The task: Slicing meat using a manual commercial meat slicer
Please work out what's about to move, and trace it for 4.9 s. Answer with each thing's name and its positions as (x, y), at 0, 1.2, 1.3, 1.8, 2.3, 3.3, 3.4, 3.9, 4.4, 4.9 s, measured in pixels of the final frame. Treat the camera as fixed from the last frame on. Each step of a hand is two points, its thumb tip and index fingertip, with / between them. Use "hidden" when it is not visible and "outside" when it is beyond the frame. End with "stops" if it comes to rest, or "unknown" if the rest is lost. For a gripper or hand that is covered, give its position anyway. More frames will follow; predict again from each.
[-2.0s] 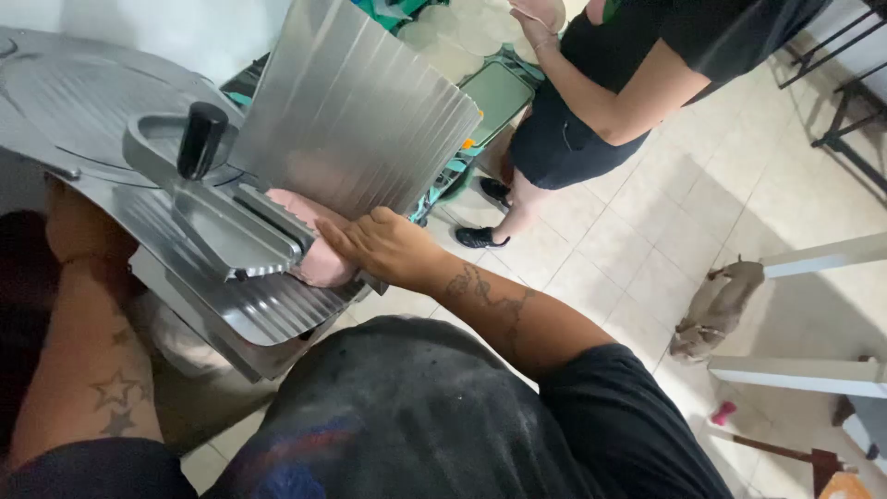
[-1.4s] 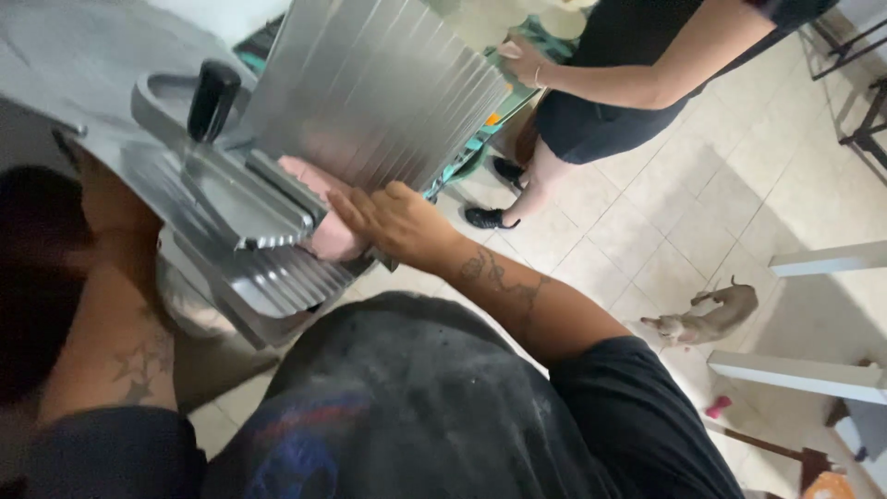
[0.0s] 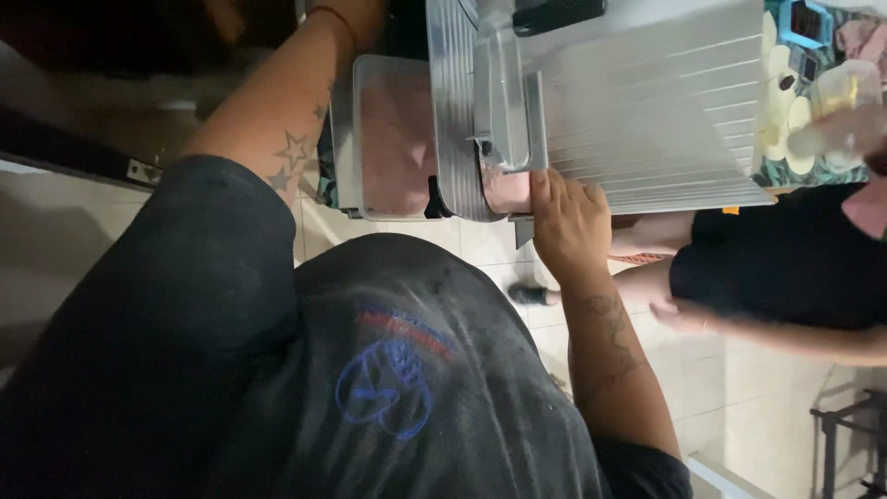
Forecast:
pink block of ham: (507, 183) (504, 192) (505, 191) (495, 97) (499, 26) (498, 144) (500, 172) (501, 165) (494, 37) (501, 12)
ribbed metal slicer carriage: (644, 118) (644, 128) (644, 127) (625, 34) outside (642, 91) (639, 129) (632, 122) outside outside
metal meat pusher arm with black handle: (502, 83) (495, 112) (499, 110) (508, 13) outside (509, 65) (514, 92) (519, 85) outside (505, 34)
thin ham slice: hidden hidden hidden hidden (457, 58) (407, 104) (420, 119) (417, 117) hidden hidden
left hand: (346, 40)/(338, 15) (398, 182)/(401, 167) (401, 170)/(403, 159) (449, 65)/(441, 37) (448, 73)/(453, 67) (370, 92)/(373, 84) (374, 106)/(377, 97) (397, 108)/(397, 109) (456, 53)/(461, 55) (403, 69)/(396, 85)
right hand: (547, 199)/(536, 166) (548, 201)/(537, 182) (544, 198)/(534, 173) (536, 137)/(531, 97) (551, 77)/(529, 30) (541, 177)/(534, 143) (543, 202)/(536, 176) (542, 195)/(535, 173) (544, 78)/(521, 17) (550, 36)/outside

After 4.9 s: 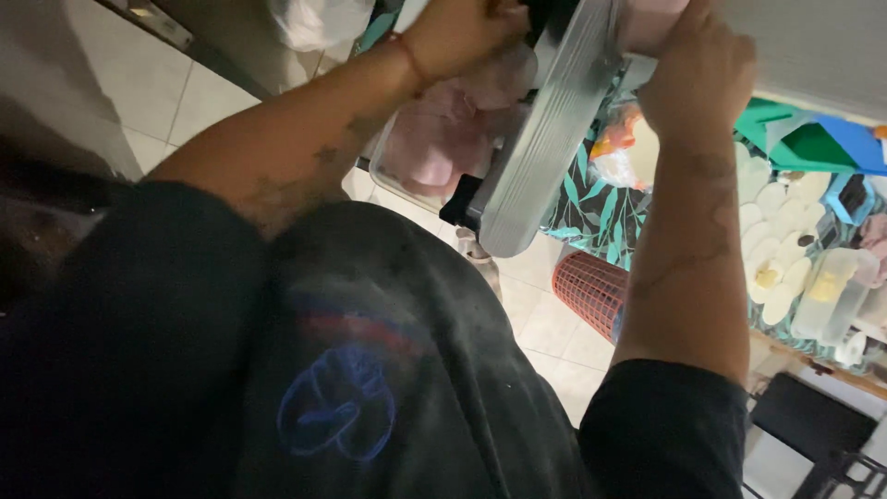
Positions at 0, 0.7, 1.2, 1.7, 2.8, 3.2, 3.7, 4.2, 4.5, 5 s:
pink block of ham: (651, 21) (548, 210) (592, 111) (655, 15) (557, 184) (558, 180) (568, 156) (644, 22) outside (589, 119)
ribbed metal slicer carriage: (804, 49) (715, 241) (776, 128) (815, 41) (726, 212) (728, 215) (741, 187) (794, 40) (791, 16) (760, 145)
metal meat pusher arm with black handle: (651, 49) (607, 138) (654, 52) hidden (628, 115) (628, 112) (634, 84) outside (680, 3) (651, 57)
thin ham slice: (502, 76) (462, 110) hidden hidden hidden hidden hidden hidden hidden hidden
thin ham slice: hidden hidden hidden (533, 72) (506, 51) (504, 89) hidden hidden hidden hidden
left hand: (514, 20)/(497, 34) (442, 106)/(417, 107) (550, 51)/(535, 48) (556, 40)/(555, 41) (500, 63)/(491, 62) (525, 59)/(492, 79) (523, 51)/(519, 42) (572, 38)/(571, 30) (557, 14)/(525, 31) (516, 47)/(486, 63)
right hand: (684, 79)/(693, 16) (582, 258)/(581, 236) (614, 166)/(631, 129) (691, 69)/(690, 26) (576, 254)/(583, 220) (578, 257)/(584, 219) (594, 215)/(604, 176) (675, 82)/(681, 24) (688, 48)/outside (619, 185)/(634, 131)

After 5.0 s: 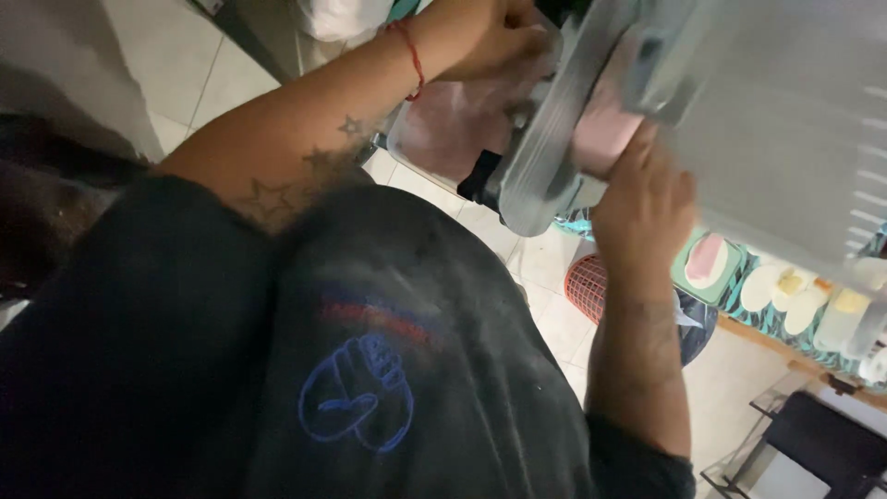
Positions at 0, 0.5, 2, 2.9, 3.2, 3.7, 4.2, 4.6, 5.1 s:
pink block of ham: (607, 111) (567, 183) (589, 143) (637, 47) (669, 9) (636, 64) (560, 187) (621, 79) outside
ribbed metal slicer carriage: (783, 139) (753, 216) (762, 179) (811, 64) (824, 34) (807, 105) (752, 212) (817, 95) (853, 14)
metal meat pusher arm with black handle: (672, 49) (637, 109) (651, 81) outside (690, 4) (683, 26) (625, 107) (681, 21) (685, 19)
thin ham slice: hidden hidden hidden hidden (581, 22) (507, 54) (508, 86) hidden hidden
left hand: (536, 38)/(505, 54) (547, 24)/(532, 31) (457, 114)/(450, 119) (583, 25)/(576, 8) (577, 36)/(569, 31) (495, 69)/(463, 72) (515, 65)/(490, 72) (593, 23)/(578, 30) (597, 7)/(588, 20)
right hand: (635, 179)/(652, 123) (592, 242)/(594, 227) (621, 194)/(636, 148) (660, 121)/(676, 60) (700, 66)/outside (665, 118)/(686, 49) (594, 231)/(589, 224) (640, 141)/(655, 102) (716, 46)/(716, 9)

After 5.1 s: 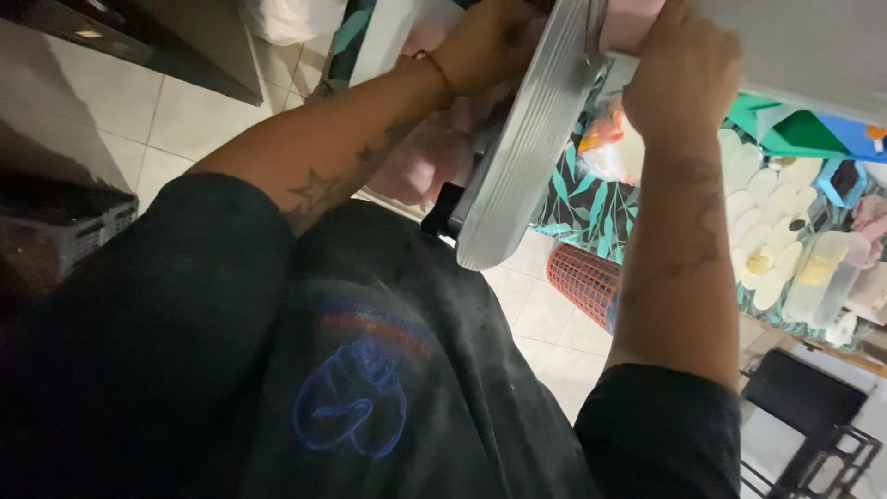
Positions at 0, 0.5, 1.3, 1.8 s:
pink block of ham: (629, 22) (586, 109) (553, 154) (621, 41)
ribbed metal slicer carriage: (797, 49) (751, 139) (734, 179) (784, 67)
metal meat pusher arm with black handle: (634, 63) (639, 63) (613, 94) hidden
left hand: (549, 40)/(542, 51) (476, 57)/(465, 60) unknown
right hand: (669, 74)/(667, 39) (619, 155)/(634, 96) (577, 211)/(587, 178) (650, 96)/(658, 33)

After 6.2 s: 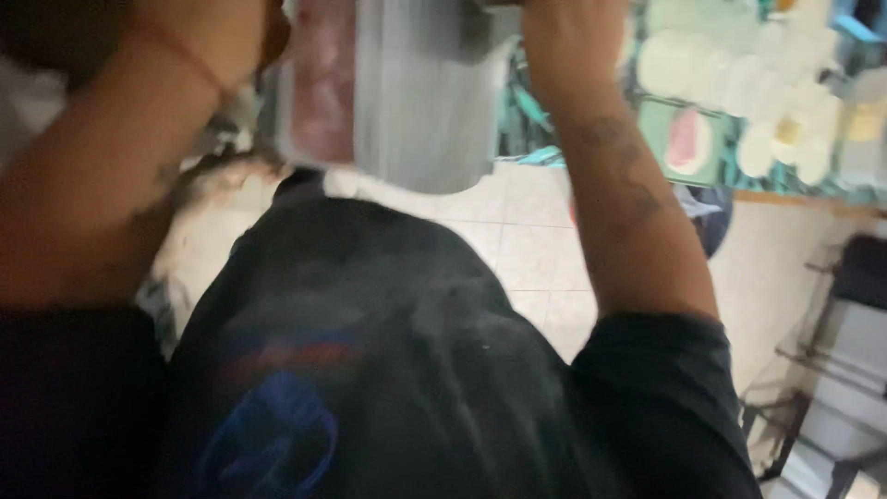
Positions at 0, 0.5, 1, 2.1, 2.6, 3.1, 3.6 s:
pink block of ham: hidden (481, 86) (486, 96) (469, 101) stops
ribbed metal slicer carriage: hidden (678, 88) (705, 98) (699, 185) stops
metal meat pusher arm with black handle: hidden (531, 37) (539, 49) (552, 109) stops
small orange sticker: hidden hidden hidden (731, 209) (739, 218) (747, 227) hidden
right hand: (591, 30)/(580, 30) (544, 137)/(539, 85) (545, 162)/(543, 100) (726, 224)/(732, 216) (738, 214)/(737, 214) (742, 227)/(748, 231) (728, 222)/(736, 234)

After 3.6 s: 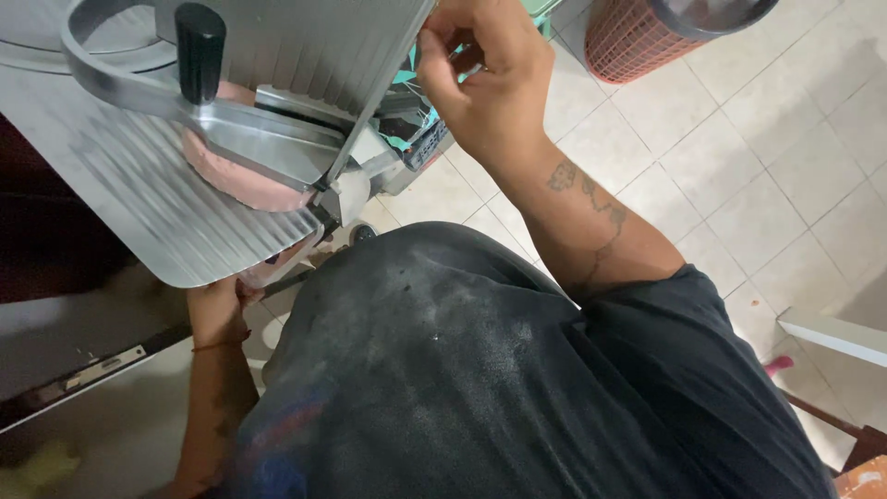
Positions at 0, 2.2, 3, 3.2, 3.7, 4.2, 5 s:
pink block of ham: (241, 164) (241, 164) (222, 142) (208, 128) (148, 17) (166, 20) (231, 164)
ribbed metal slicer carriage: (326, 62) (326, 62) outside outside outside outside (193, 28)
metal meat pusher arm with black handle: (236, 128) (236, 128) (175, 92) (163, 81) outside (133, 17) (190, 121)
thin ham slice: hidden hidden hidden hidden (178, 85) (187, 160) (169, 172)
left hand: (251, 281)/(243, 258) (240, 276)/(237, 268) (179, 173)/(180, 173) (176, 129)/(160, 122) (186, 87)/(164, 69) (144, 124)/(182, 147) (165, 192)/(169, 186)

